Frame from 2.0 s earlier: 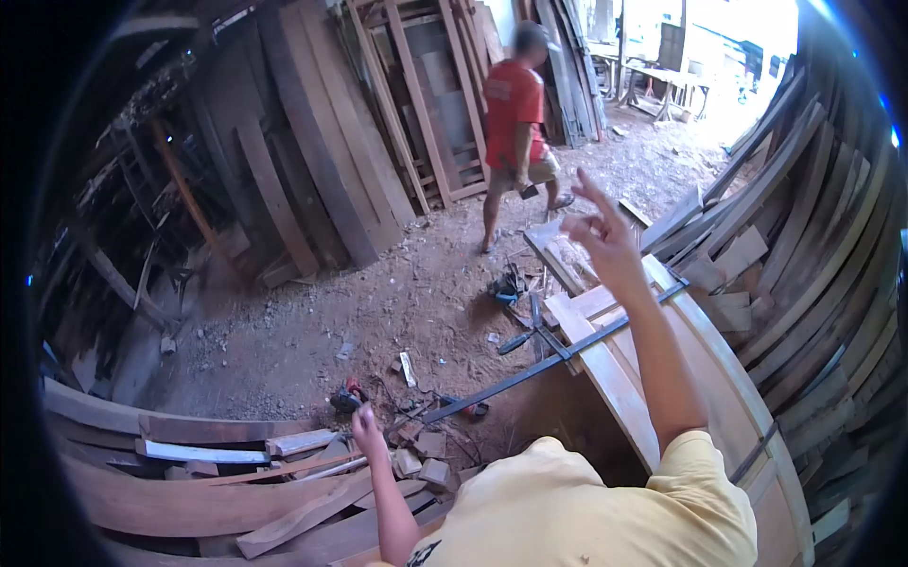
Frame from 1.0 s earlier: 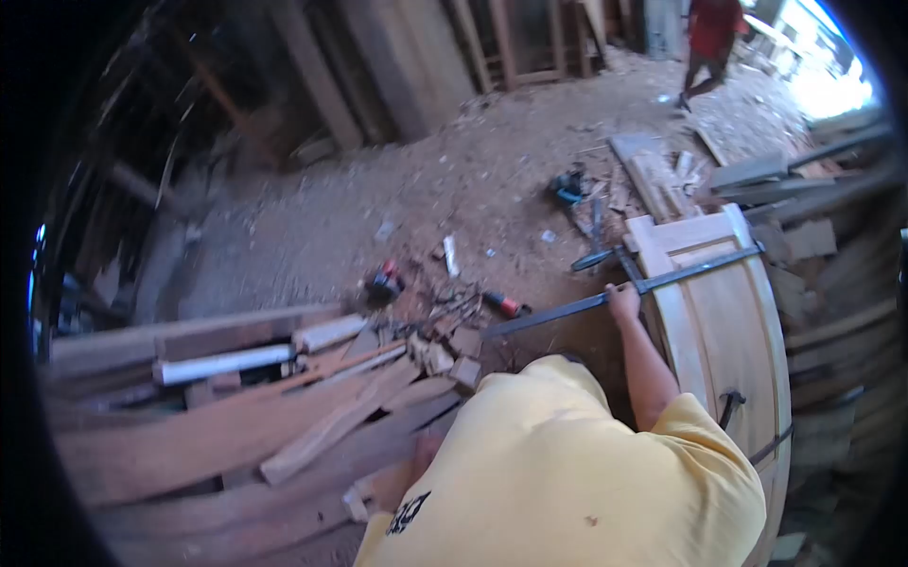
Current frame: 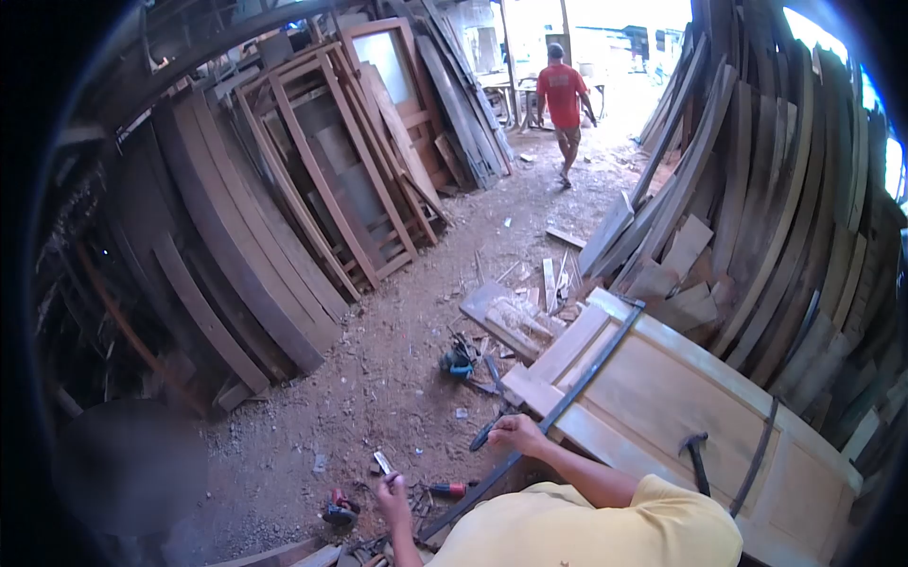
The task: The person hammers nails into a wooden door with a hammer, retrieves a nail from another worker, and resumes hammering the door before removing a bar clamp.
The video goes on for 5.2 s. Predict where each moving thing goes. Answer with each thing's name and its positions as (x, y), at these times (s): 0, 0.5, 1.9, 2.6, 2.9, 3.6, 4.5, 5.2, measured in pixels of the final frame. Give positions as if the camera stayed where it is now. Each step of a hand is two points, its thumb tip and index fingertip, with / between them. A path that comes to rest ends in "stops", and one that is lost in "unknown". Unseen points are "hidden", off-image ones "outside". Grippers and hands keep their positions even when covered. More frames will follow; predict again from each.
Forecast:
long dark metal nail: (392, 479) (496, 386) hidden (499, 350) hidden hidden hidden hidden
left hand: (401, 479)/(398, 476) (519, 388)/(516, 386) (530, 380)/(530, 383) (517, 350)/(519, 354) (493, 387)/(495, 388) outside (305, 565)/(309, 566) (284, 459)/(281, 462)
right hand: (491, 433)/(491, 436) (528, 384)/(517, 390) (553, 388)/(545, 380) (580, 326)/(573, 312) (558, 348)/(550, 335) (490, 439)/(492, 416) (497, 434)/(493, 429) (373, 403)/(382, 399)

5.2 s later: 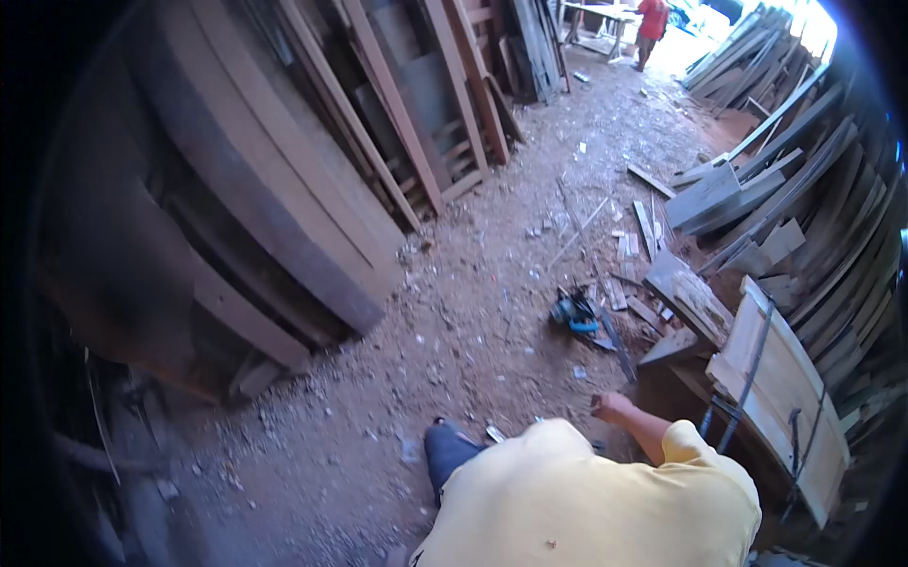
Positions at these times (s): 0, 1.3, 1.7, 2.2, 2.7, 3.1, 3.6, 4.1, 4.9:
left hand: (436, 499)/(433, 504) (452, 175)/(449, 178) (548, 71)/(543, 78) (555, 77)/(547, 82) (576, 51)/(572, 55) outside outside (581, 5)/(581, 6) (608, 1)/(608, 2)
right hand: (593, 415)/(594, 405) (592, 194)/(594, 199) (585, 168)/(585, 175) (639, 91)/(640, 94) (630, 84)/(631, 87) (641, 88)/(642, 92) (625, 29)/(625, 31) (619, 19)/(619, 20) (612, 0)/outside

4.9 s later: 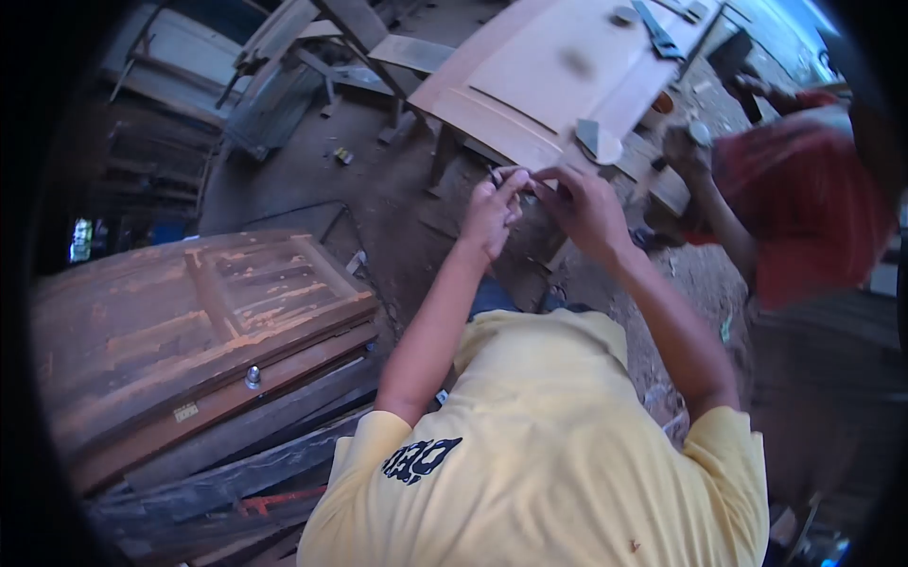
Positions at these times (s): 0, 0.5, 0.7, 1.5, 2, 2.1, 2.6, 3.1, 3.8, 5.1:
long dark metal nail: (494, 174) (384, 163) (423, 149) (492, 143) (507, 146) (512, 153) (525, 157) (523, 185) (480, 297) outside
left hand: (517, 173)/(520, 171) (412, 144)/(417, 142) (452, 131)/(457, 132) (526, 153)/(531, 129) (529, 156)/(540, 141) (539, 160)/(549, 148) (548, 170)/(559, 154) (554, 197)/(560, 188) (510, 310)/(508, 291) outside/(377, 543)
right hand: (541, 195)/(537, 175) (440, 159)/(434, 140) (475, 154)/(472, 137) (566, 179)/(562, 149) (554, 201)/(539, 177) (560, 214)/(543, 188) (561, 214)/(550, 189) (563, 240)/(560, 213) (517, 319)/(518, 305) (397, 542)/(394, 536)

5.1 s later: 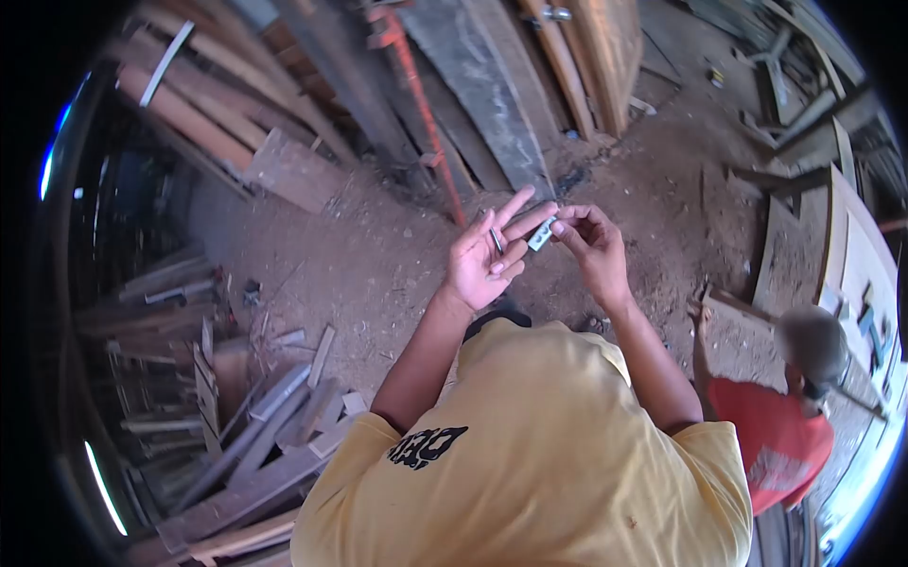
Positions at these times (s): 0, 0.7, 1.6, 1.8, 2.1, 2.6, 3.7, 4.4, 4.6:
left hand: (486, 206)/(527, 190) (277, 289)/(291, 275) (318, 337)/(325, 340) (268, 305)/(272, 308) (206, 282)/(211, 284) (249, 290)/(252, 293) (191, 333)/(193, 332) (190, 349)/(190, 347) (188, 350)/(188, 349)
right hand: (557, 222)/(557, 215) (313, 264)/(315, 262) (224, 240)/(223, 238) (275, 211)/(280, 208) (264, 210)/(269, 206) (201, 234)/(203, 233) (185, 285)/(185, 285) (171, 350)/(173, 351) (174, 361)/(175, 363)

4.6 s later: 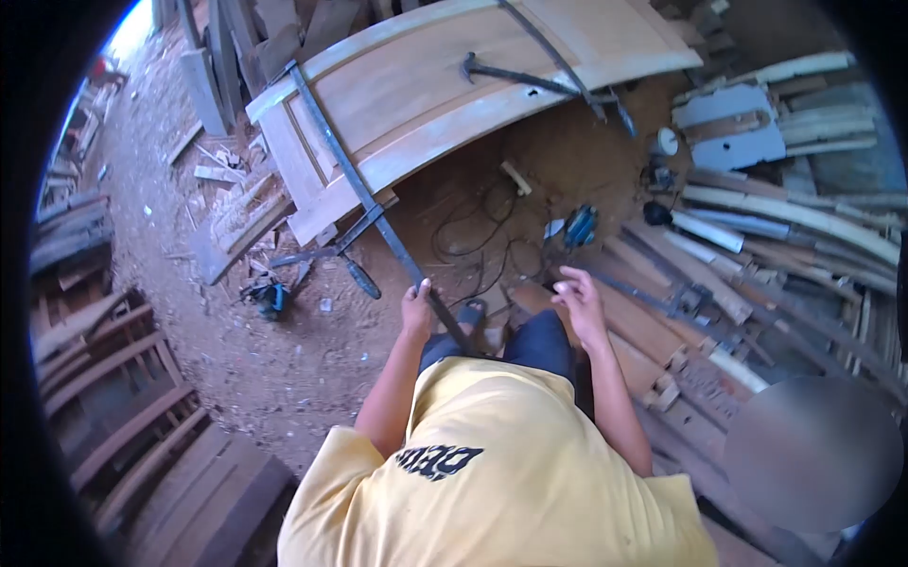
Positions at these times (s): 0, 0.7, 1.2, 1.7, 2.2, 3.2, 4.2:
black claw hammer: (516, 77) (498, 72) (391, 150) (324, 187) (304, 193) (320, 187) (329, 168)
long dark metal nail: hidden (412, 318) (399, 298) (401, 296) (367, 273) (304, 228) (310, 218)
left hand: (428, 279)/(432, 286) (417, 305)/(413, 307) (400, 297)/(396, 297) (405, 297)/(402, 299) (387, 304)/(372, 304) (305, 240)/(301, 241) (310, 233)/(305, 233)
right hand: (560, 286)/(561, 273) (513, 81)/(523, 71) (426, 152)/(404, 139) (359, 182)/(329, 180) (343, 192)/(313, 189) (352, 182)/(329, 178) (365, 168)/(343, 159)

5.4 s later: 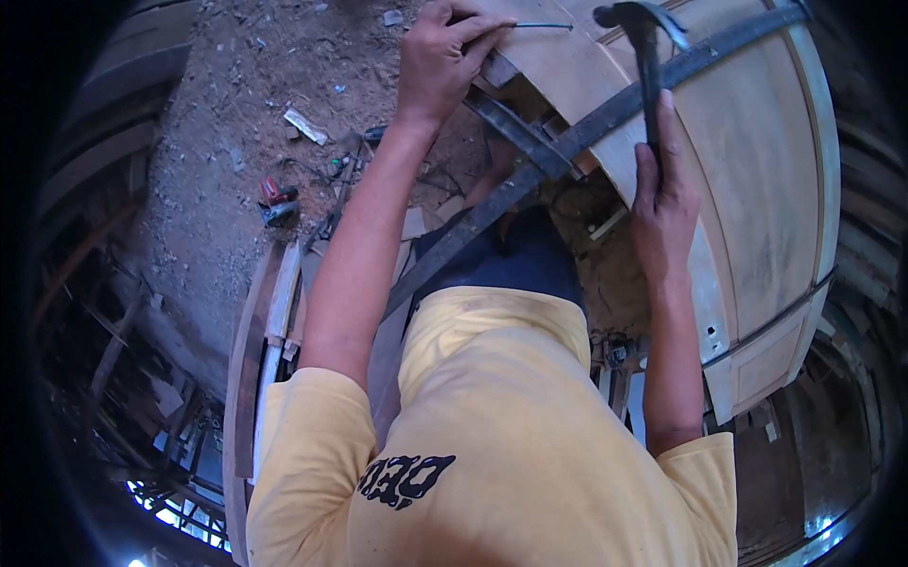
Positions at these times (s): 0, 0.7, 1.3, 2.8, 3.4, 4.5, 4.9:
black claw hammer: (650, 74) (624, 40) (709, 51) hidden hidden hidden hidden
long dark metal nail: (538, 26) (507, 8) outside hidden hidden hidden hidden
left hand: (501, 28)/(499, 17) (475, 20)/(471, 7) outside unknown
right hand: (643, 146)/(664, 95) (629, 119)/(646, 62) (704, 115)/(732, 65) unknown

